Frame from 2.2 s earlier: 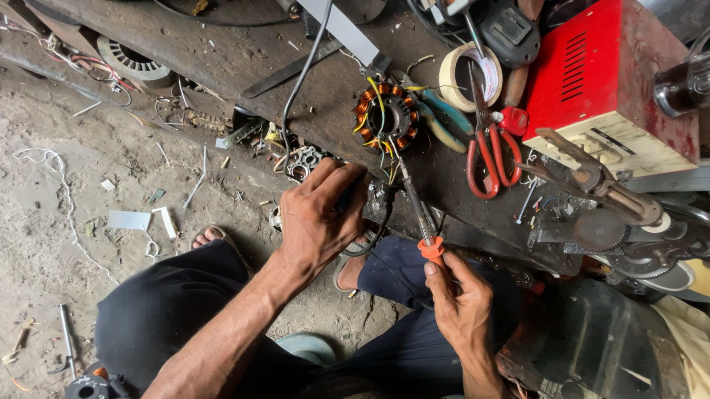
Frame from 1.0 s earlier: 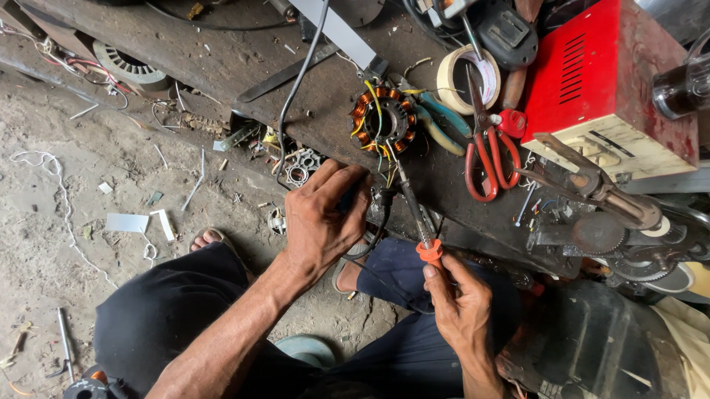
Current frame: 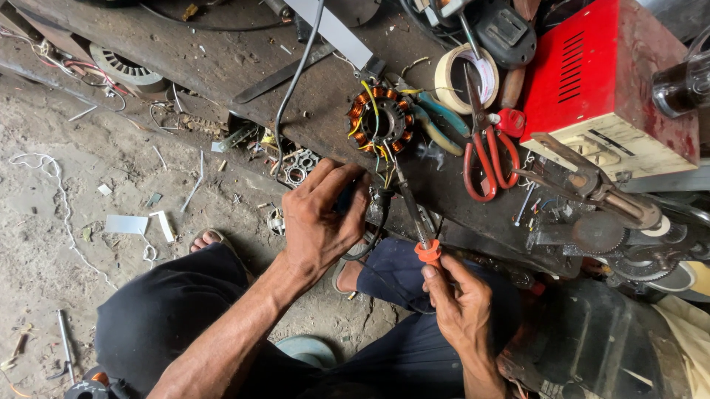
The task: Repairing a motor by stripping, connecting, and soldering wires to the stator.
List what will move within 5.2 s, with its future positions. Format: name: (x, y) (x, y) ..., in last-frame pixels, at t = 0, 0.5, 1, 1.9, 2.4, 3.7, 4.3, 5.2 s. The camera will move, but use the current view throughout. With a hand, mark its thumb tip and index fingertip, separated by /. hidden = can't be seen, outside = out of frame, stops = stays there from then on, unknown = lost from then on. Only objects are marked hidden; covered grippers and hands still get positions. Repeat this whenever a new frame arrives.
left hand: (365, 177)/(364, 177) (370, 174)/(371, 171) (372, 175)/(373, 172) (376, 170)/(377, 169) (376, 172)/(378, 169) (372, 180)/(366, 184) (373, 176)/(368, 176) (377, 174)/(374, 172)
right hand: (428, 270)/(423, 255) (431, 268)/(428, 259) (430, 267)/(429, 260) (431, 265)/(429, 259) (431, 266)/(429, 257) (423, 264)/(436, 248) (421, 267)/(418, 256) (424, 266)/(423, 252)

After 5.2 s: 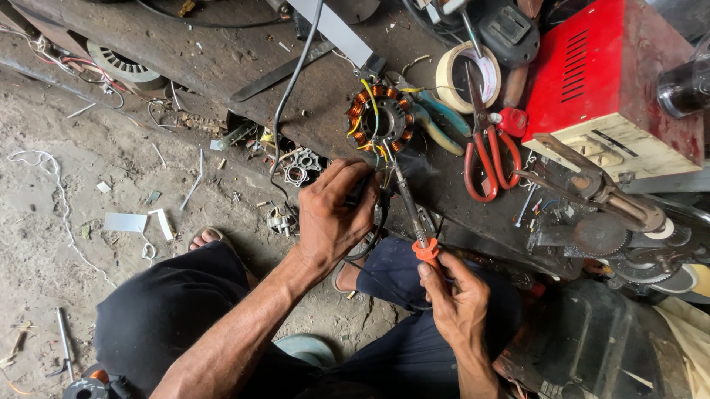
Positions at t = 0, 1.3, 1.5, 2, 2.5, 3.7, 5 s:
orange-handled soldering iron: (420, 235) (421, 233) (421, 233) (424, 235) (425, 237) (358, 288) (111, 178)
blue solder wire spool: (354, 195) hidden hidden (347, 189) (339, 179) (98, 124) hidden
left hand: (377, 175)/(374, 173) (387, 168)/(383, 165) (387, 168)/(384, 165) (377, 167)/(370, 161) (364, 157)/(358, 152) (68, 94)/(88, 87) (228, 190)/(226, 174)
right hand: (424, 267)/(424, 253) (425, 266)/(424, 252) (425, 265)/(424, 251) (428, 268)/(427, 256) (429, 270)/(430, 253) (391, 305)/(383, 298) (180, 203)/(176, 198)

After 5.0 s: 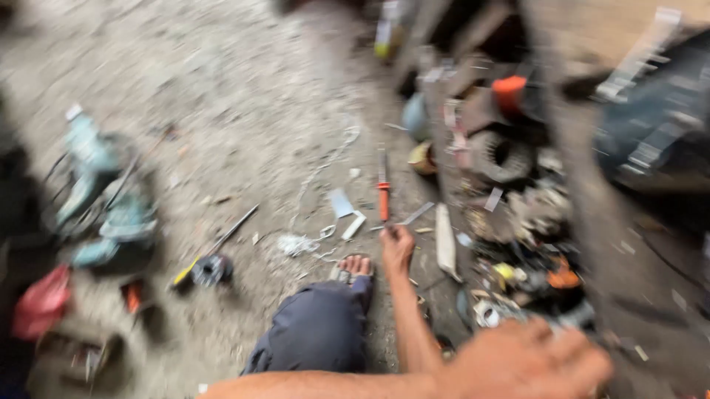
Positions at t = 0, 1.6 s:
orange-handled soldering iron: (384, 188) (371, 274)
left hand: (573, 372)/(586, 362) outside/(694, 308)
right hand: (383, 232)/(383, 226) outside

